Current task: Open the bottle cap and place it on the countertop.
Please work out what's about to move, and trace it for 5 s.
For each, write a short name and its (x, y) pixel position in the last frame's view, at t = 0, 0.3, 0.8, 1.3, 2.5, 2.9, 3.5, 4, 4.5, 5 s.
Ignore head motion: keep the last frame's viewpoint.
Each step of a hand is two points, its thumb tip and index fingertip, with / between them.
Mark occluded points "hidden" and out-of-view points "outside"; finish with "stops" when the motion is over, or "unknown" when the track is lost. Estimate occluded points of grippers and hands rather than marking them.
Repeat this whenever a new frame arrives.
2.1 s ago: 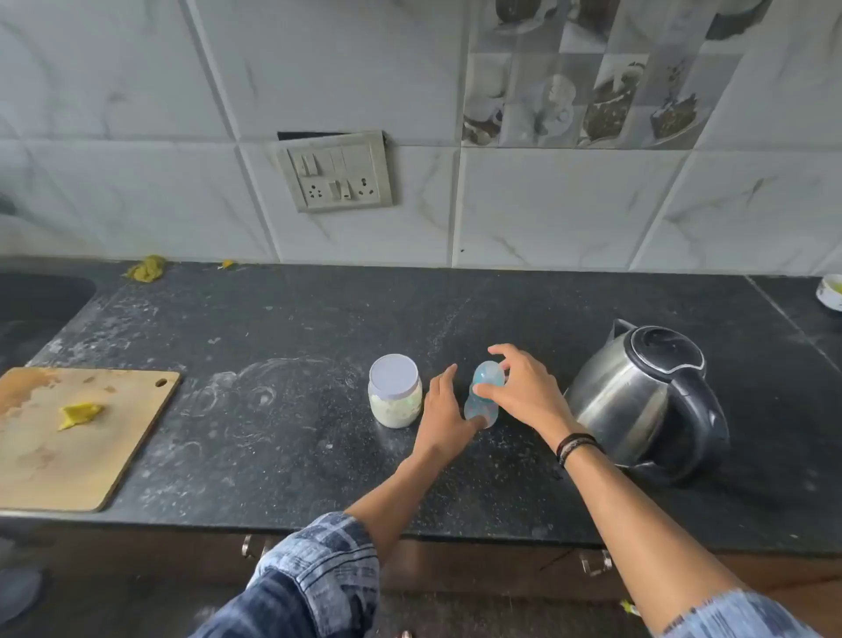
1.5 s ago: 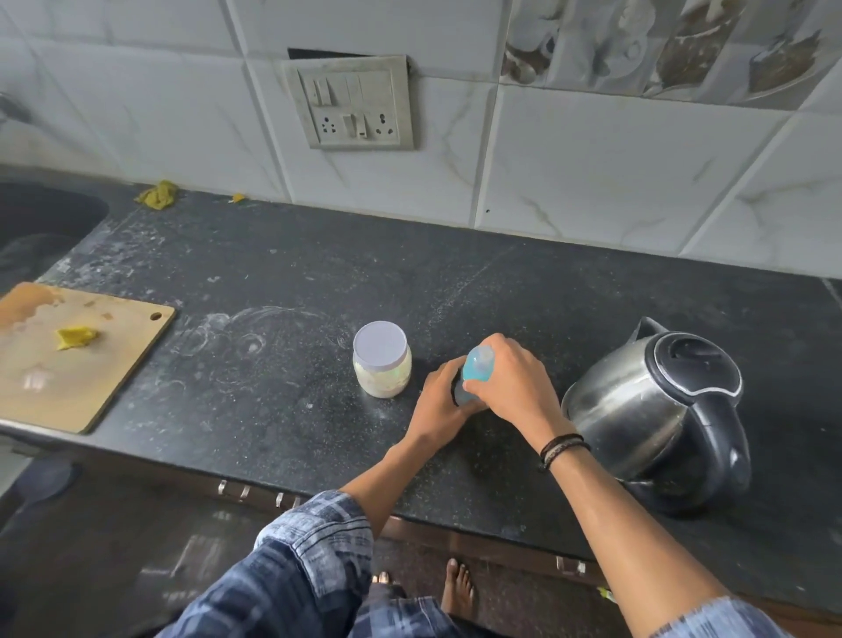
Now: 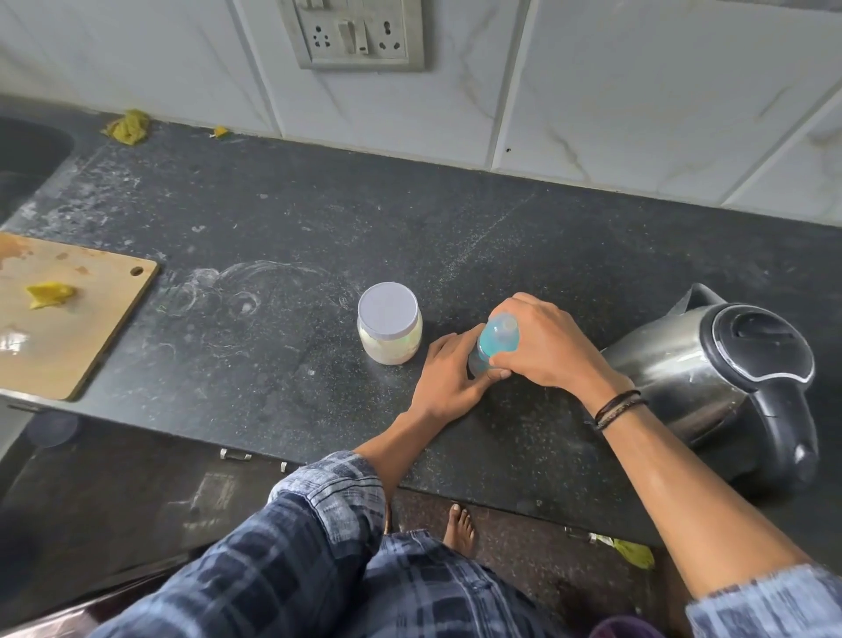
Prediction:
right hand: (495, 362)/(495, 322) (486, 363)/(494, 323) (498, 360)/(490, 316) (495, 355)/(488, 302) (494, 355)/(477, 312) (495, 354)/(483, 312) (483, 354)/(487, 299) (484, 352)/(485, 303) (497, 359)/(481, 311) (488, 357)/(484, 301)

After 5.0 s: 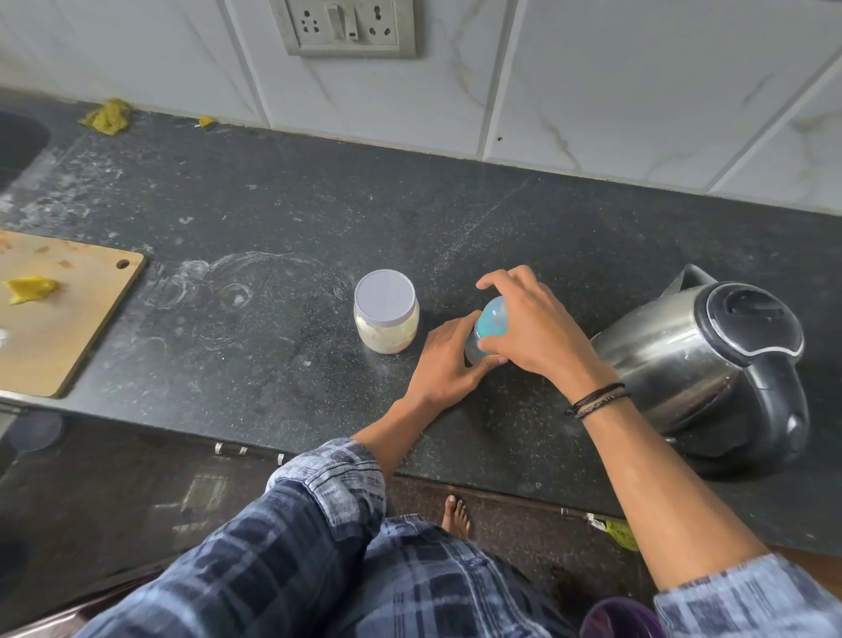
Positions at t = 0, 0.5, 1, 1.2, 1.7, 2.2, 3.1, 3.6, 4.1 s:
teal and clear bottle cap: (495, 320) (494, 321) (494, 319) (494, 322) (494, 321) (493, 320) (496, 315) (555, 328) (541, 389)
right hand: (486, 342)/(481, 287) (491, 341)/(483, 294) (480, 338)/(484, 288) (482, 348)/(477, 293) (489, 343)/(480, 290) (481, 342)/(481, 281) (492, 340)/(483, 289) (531, 353)/(542, 302) (520, 410)/(532, 368)

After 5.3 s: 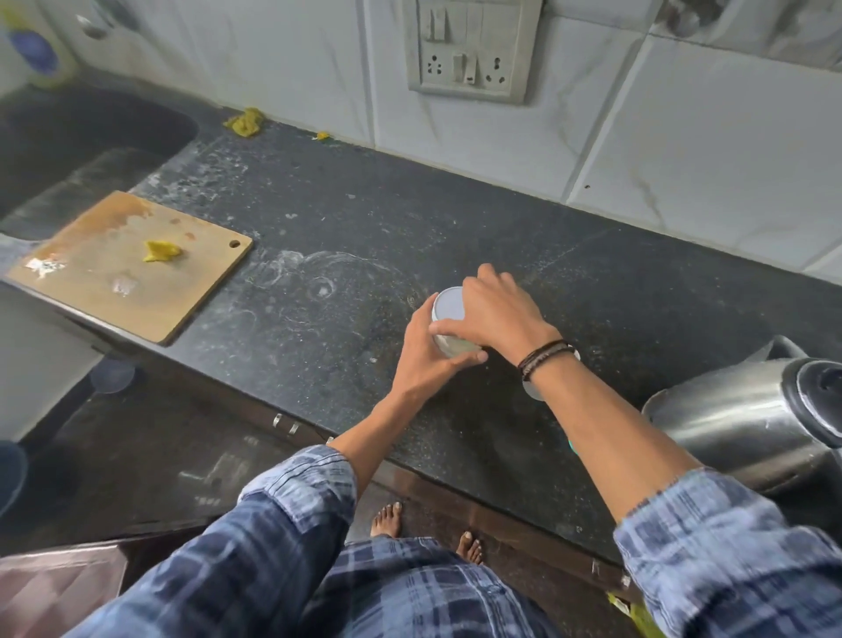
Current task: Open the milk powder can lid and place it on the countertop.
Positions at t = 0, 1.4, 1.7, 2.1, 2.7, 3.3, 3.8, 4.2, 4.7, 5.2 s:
right hand: (429, 325)/(468, 294) (445, 335)/(467, 305) (464, 343)/(452, 302) (440, 333)/(461, 293) (439, 338)/(455, 287) (441, 330)/(452, 262) (449, 336)/(446, 266) (443, 328)/(448, 261) (449, 341)/(438, 264) (451, 330)/(438, 278)

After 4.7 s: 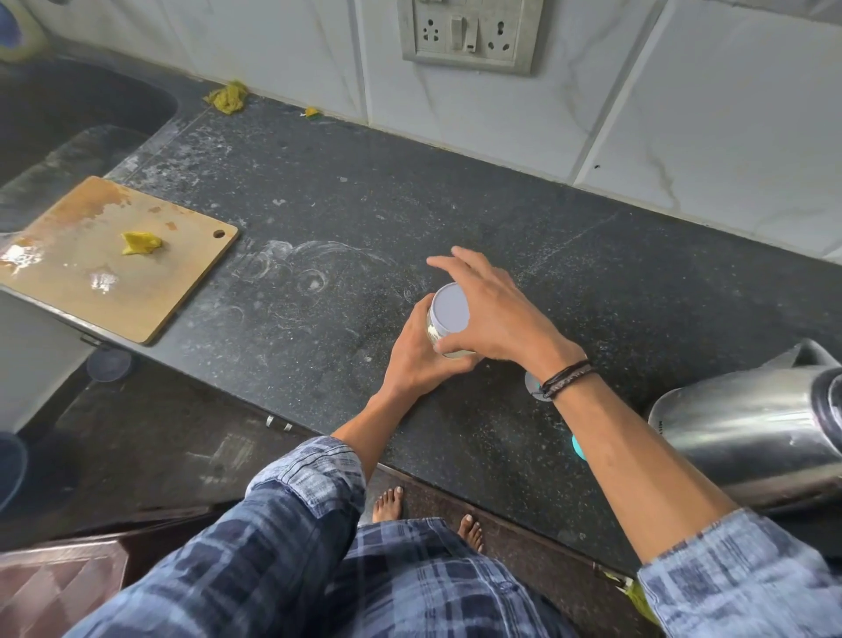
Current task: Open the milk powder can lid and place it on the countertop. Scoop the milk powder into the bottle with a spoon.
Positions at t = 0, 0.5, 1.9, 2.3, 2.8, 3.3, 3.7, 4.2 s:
glass jar of milk powder: (454, 329) (455, 329) (471, 335) stops
round lavender jar lid: (455, 306) (457, 305) (500, 431) stops
small mint green measuring spoon: hidden hidden (481, 332) (483, 336) (488, 329) (488, 343) (486, 352) (485, 345)
left hand: (481, 354)/(447, 292) (480, 355)/(448, 292) (485, 371)/(457, 303) (485, 372)/(461, 302) stops
right hand: (446, 343)/(434, 260) (449, 332)/(435, 274) (490, 443)/(510, 418) (497, 322)/(488, 315) (507, 323)/(507, 326) (516, 355)/(513, 354) (502, 339)/(495, 335) (481, 347)/(477, 347)

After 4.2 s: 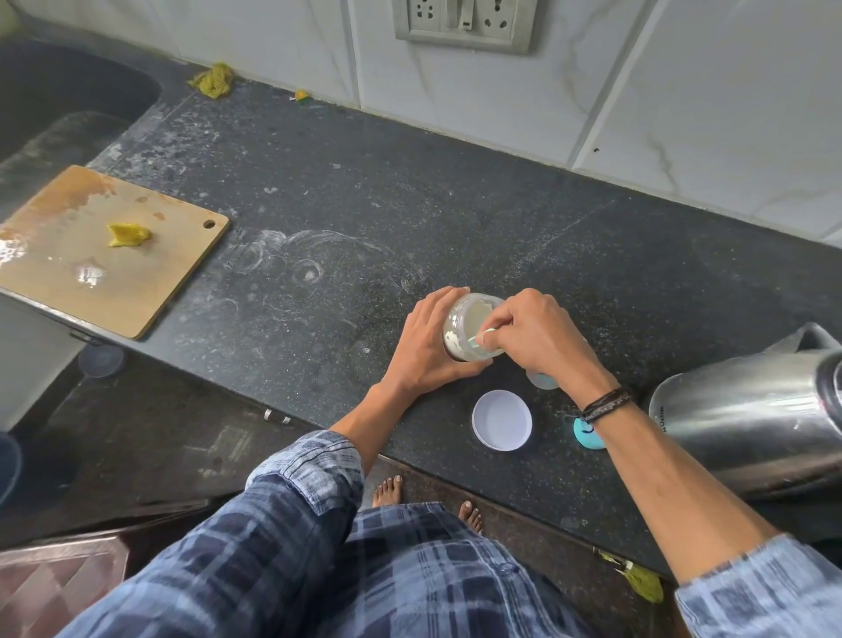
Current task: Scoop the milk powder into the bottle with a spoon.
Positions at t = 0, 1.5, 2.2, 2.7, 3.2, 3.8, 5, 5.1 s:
clear baby bottle: (543, 376) (543, 376) (543, 376) (543, 376) (543, 376) (543, 376) (563, 361) (564, 360)
glass jar of milk powder: (474, 328) (473, 323) (474, 322) (470, 320) (464, 313) stops
small mint green measuring spoon: (485, 334) (494, 329) (491, 334) (497, 319) (525, 304) (585, 312) (598, 348) (596, 350)
left hand: (490, 360)/(464, 292) (487, 357)/(456, 288) (487, 357)/(457, 288) (487, 356)/(454, 285) (491, 350)/(450, 280) (510, 353)/(473, 302) (575, 382)/(561, 332) (577, 382)/(564, 333)
right hand: (482, 336)/(478, 337) (513, 324)/(511, 325) (510, 327)/(509, 329) (527, 317)/(524, 322) (556, 308)/(555, 319) (618, 329)/(617, 333) (632, 363)/(622, 362) (626, 365)/(619, 368)

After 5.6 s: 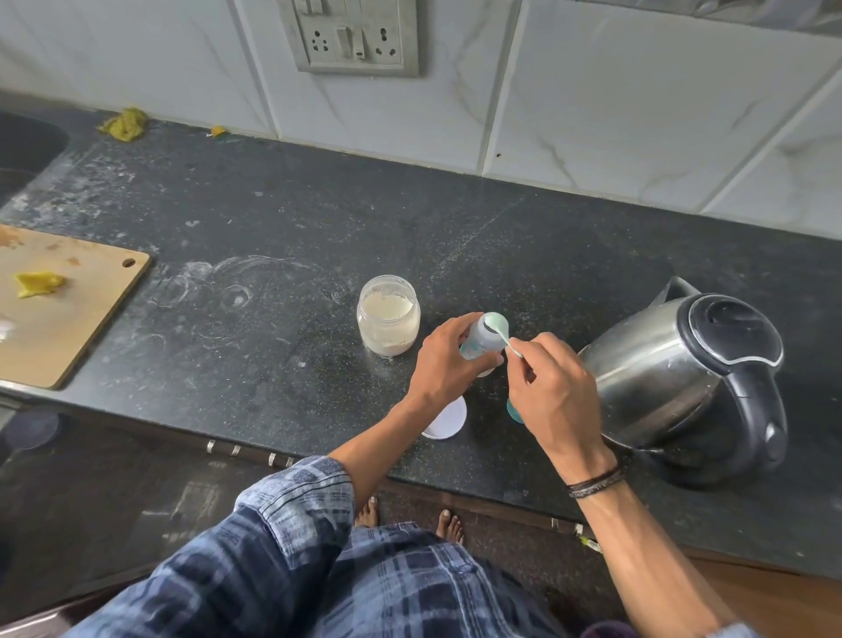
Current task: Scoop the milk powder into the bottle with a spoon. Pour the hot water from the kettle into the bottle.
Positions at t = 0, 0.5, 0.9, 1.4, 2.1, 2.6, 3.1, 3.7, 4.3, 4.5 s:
clear baby bottle: (483, 339) (484, 339) (483, 339) (484, 340) (482, 337) (482, 342) (479, 346) (479, 346) (494, 335) (506, 330)
small mint green measuring spoon: (504, 334) (504, 333) (504, 335) (506, 336) (511, 325) (470, 288) (394, 305) (385, 303) stops
left hand: (504, 356)/(483, 316) (502, 356)/(483, 317) (502, 357)/(484, 318) (501, 358)/(483, 319) (500, 357)/(480, 315) (477, 364)/(455, 318) (462, 371)/(448, 331) (478, 369)/(460, 322) (500, 356)/(489, 319) (516, 349)/(503, 310)
right hand: (522, 347)/(519, 345) (521, 348)/(518, 344) (523, 348)/(521, 344) (526, 348)/(522, 343) (530, 336)/(527, 331) (496, 298)/(491, 296) (395, 293)/(392, 289) (512, 267)/(509, 270) (655, 338)/(648, 336) (700, 356)/(695, 351)

